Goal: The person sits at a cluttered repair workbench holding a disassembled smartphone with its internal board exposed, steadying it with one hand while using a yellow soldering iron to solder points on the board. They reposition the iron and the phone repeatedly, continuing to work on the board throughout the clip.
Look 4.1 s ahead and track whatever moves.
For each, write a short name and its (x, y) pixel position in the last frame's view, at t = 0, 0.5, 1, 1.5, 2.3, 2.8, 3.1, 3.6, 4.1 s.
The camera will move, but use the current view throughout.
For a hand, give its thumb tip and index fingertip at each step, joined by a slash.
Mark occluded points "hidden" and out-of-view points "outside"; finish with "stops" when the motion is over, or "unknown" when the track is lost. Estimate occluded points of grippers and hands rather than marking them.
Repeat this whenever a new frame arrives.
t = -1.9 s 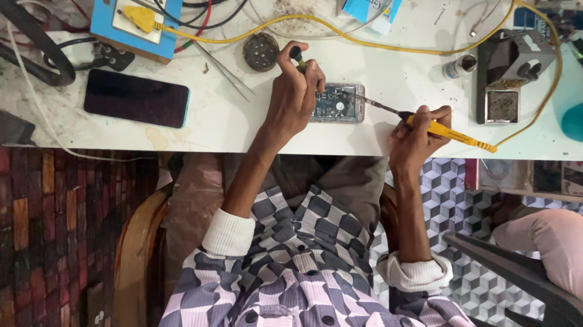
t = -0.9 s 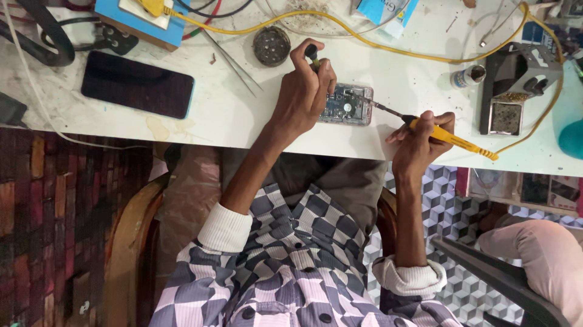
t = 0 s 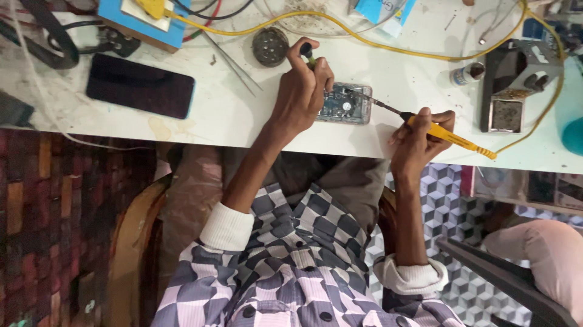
yellow soldering iron: (430, 128) (431, 129) (434, 122) (444, 108) (449, 114) (455, 84) (454, 90) (449, 91) (442, 89)
black and green precision screwdriver: (311, 61) (308, 59) (321, 62) (312, 58) (324, 47) (326, 55) (316, 54) (336, 48) (341, 62)
left hand: (323, 62)/(315, 46) (321, 60)/(312, 44) (333, 66)/(325, 45) (322, 61)/(313, 41) (331, 49)/(329, 23) (335, 60)/(328, 37) (326, 56)/(319, 36) (344, 54)/(347, 29) (344, 60)/(354, 38)
right hand: (427, 109)/(429, 123) (430, 110)/(431, 125) (439, 110)/(434, 114) (441, 109)/(445, 97) (451, 109)/(455, 108) (474, 76)/(453, 84) (475, 79)/(454, 89) (468, 82)/(443, 85) (458, 77)/(440, 82)

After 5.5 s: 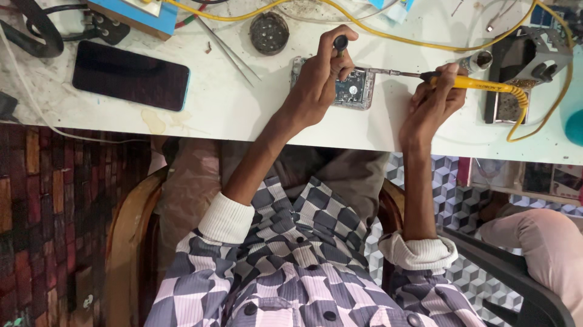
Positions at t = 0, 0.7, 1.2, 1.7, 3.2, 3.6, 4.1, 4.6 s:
left hand: (337, 60)/(352, 37) (335, 60)/(348, 31) (338, 55)/(347, 24) (344, 50)/(350, 21) (348, 54)/(358, 24) (347, 55)/(356, 24) (350, 57)/(356, 28) (342, 53)/(350, 27)

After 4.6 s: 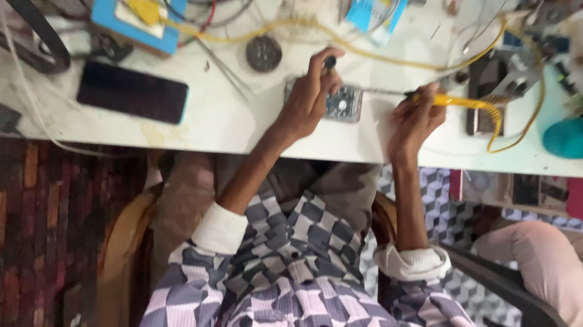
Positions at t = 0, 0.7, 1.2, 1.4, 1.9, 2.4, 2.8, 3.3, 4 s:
yellow soldering iron: (428, 98) (423, 98) (428, 101) (429, 100) (427, 101) (427, 104) (424, 103) (423, 106) (433, 112)
right hand: (436, 86)/(422, 93) (433, 85)/(420, 97) (439, 87)/(424, 96) (439, 88)/(425, 95) (436, 89)/(424, 96) (437, 93)/(422, 99) (434, 91)/(421, 99) (435, 93)/(421, 104) (445, 98)/(432, 105)

